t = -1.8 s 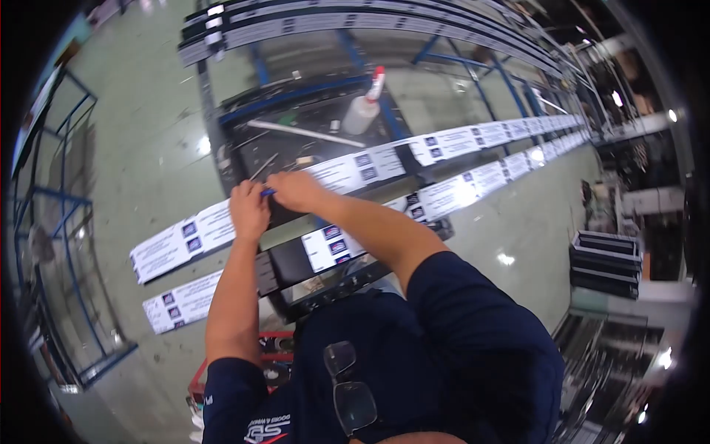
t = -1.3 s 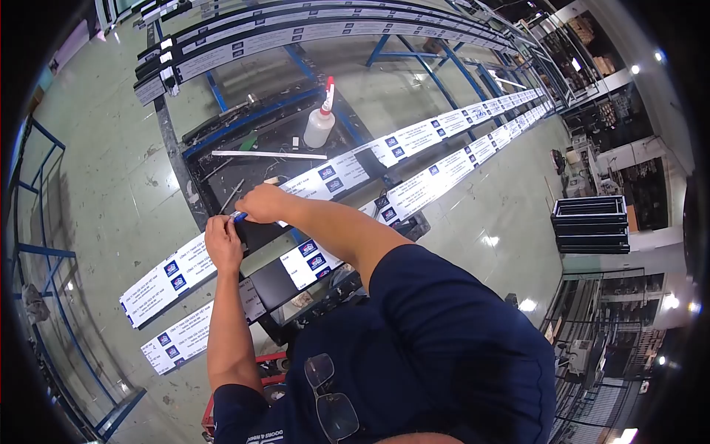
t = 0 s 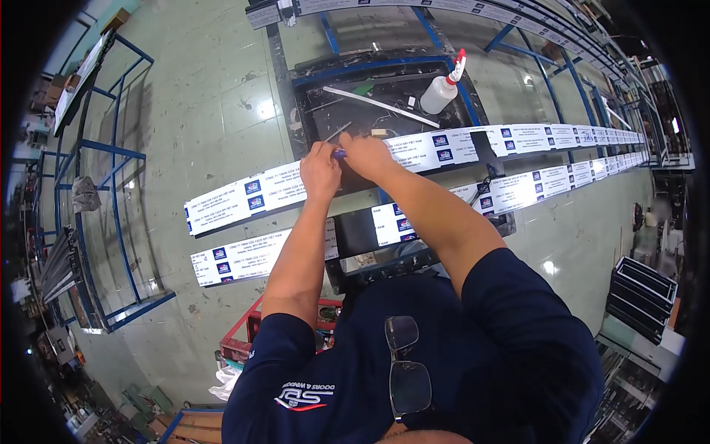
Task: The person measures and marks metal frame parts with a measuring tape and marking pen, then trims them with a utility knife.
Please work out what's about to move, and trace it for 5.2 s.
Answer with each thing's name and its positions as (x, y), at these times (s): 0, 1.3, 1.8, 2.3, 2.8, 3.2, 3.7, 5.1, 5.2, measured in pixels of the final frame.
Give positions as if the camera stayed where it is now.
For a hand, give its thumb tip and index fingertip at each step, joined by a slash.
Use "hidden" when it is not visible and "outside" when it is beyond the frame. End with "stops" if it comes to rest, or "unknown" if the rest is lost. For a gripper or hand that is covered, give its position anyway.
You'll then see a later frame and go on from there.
blue marking pen: (339, 153) (412, 168) (519, 227) (518, 196) (497, 187) (535, 229) (569, 260) (638, 227) (643, 218)
left hand: (333, 152)/(335, 149) (377, 148)/(343, 152) (382, 155)/(373, 155) (389, 180)/(381, 171) (459, 211)/(442, 187) (380, 162)/(374, 152) (569, 209)/(574, 198) (643, 175)/(641, 172) (639, 160)/(638, 158)
right hand: (348, 156)/(350, 143) (397, 180)/(405, 176) (508, 228)/(509, 228) (512, 200)/(512, 193) (492, 192)/(492, 185) (528, 229)/(530, 224) (568, 255)/(564, 253) (638, 223)/(636, 225) (643, 215)/(641, 216)

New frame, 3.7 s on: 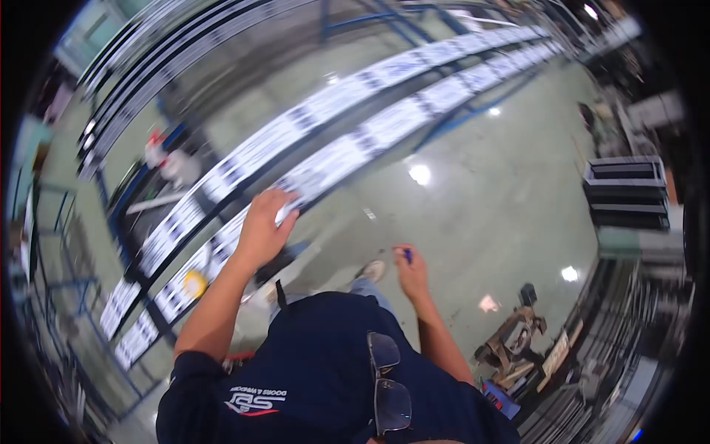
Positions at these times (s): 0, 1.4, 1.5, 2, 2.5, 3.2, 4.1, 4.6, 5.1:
blue marking pen: (408, 255) (574, 129) (577, 115) (563, 91) (531, 24) (513, 16) (539, 103) (502, 257) (290, 333)
thin steel knife blade: hidden hidden hidden hidden hidden hidden (542, 119) (503, 268) (288, 345)
left hand: (295, 216)/(295, 196) (545, 63)/(542, 61) (532, 49)/(529, 48) (485, 30)/(480, 32) (493, 25)/(489, 24) (500, 24)/(497, 22) (547, 116)/(542, 115) (505, 276)/(498, 277) (358, 403)/(350, 401)
right hand: (398, 251)/(396, 249) (572, 125)/(570, 128) (574, 111)/(573, 113) (559, 88)/(559, 91) (530, 24)/(530, 24) (512, 18)/(514, 19) (543, 116)/(541, 116) (504, 255)/(501, 261) (303, 348)/(286, 351)

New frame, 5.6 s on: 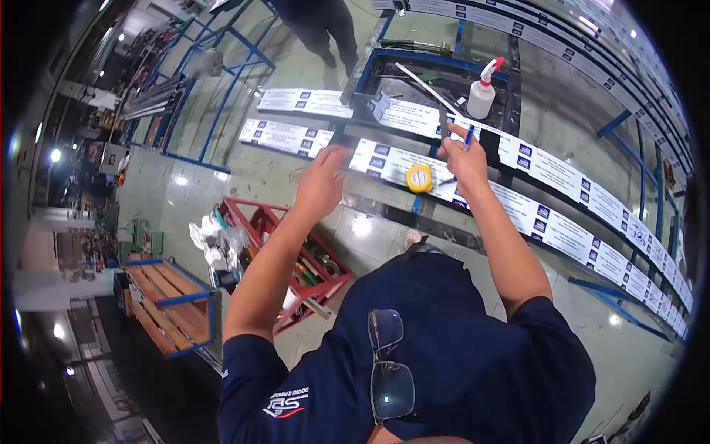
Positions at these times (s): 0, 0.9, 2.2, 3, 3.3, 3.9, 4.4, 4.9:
blue marking pen: (469, 135) (402, 124) (419, 119) (410, 158) (414, 154) (357, 69) (355, 83) (364, 70)
thin steel knife blade: (444, 124) (391, 118) (406, 104) (397, 138) (402, 133) (350, 83) (362, 95) (356, 86)
left hand: (344, 177)/(348, 157) (377, 108)/(382, 107) (385, 65)/(391, 58) (366, 78)/(382, 62) (352, 98)/(345, 89) (350, 96)/(345, 98) (345, 93)/(344, 100) (351, 103)/(347, 99)
right hand: (444, 142)/(446, 130) (388, 126)/(396, 124) (400, 116)/(408, 111) (389, 153)/(399, 148) (395, 149)/(407, 141) (361, 77)/(357, 78) (365, 87)/(360, 90) (366, 79)/(363, 82)

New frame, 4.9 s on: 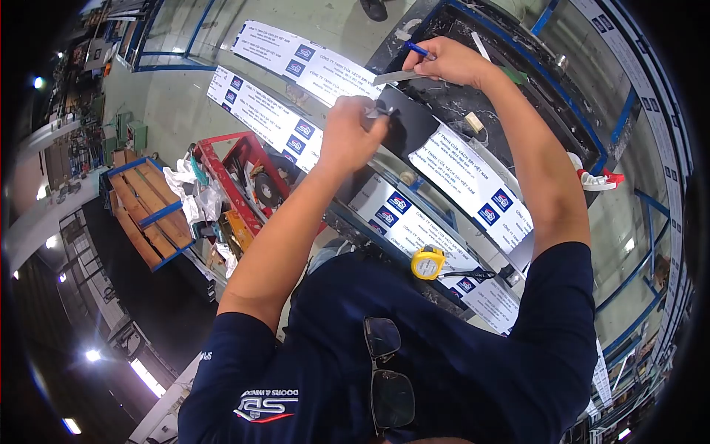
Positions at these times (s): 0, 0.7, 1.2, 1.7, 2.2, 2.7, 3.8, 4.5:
blue marking pen: (418, 50) (401, 55) (395, 57) (377, 71) (389, 107) (516, 109) (470, 317) (524, 272)
long black metal profile with white printed film: (477, 191) (477, 191) (477, 191) (477, 191) (477, 191) (477, 191) (477, 191) (546, 274)
thin steel knife blade: (395, 77) (385, 80) (379, 82) (376, 93) (386, 140) (483, 105) hidden hidden
scrap of protective film: (378, 110) (369, 116) (363, 107) (365, 107) (336, 102) (312, 96) (312, 228) hidden
left hand: (376, 115)/(372, 101) (376, 127)/(359, 116) (358, 116)/(351, 111) (366, 120)/(368, 109) (338, 102)/(334, 98) (317, 98)/(326, 97) (314, 235)/(316, 235) (358, 149)/(412, 126)
right hand: (417, 71)/(410, 72) (405, 73)/(398, 73) (400, 77)/(392, 74) (388, 86)/(383, 84) (403, 127)/(399, 125) (494, 121)/(494, 110) (460, 312)/(473, 304) (525, 283)/(548, 259)

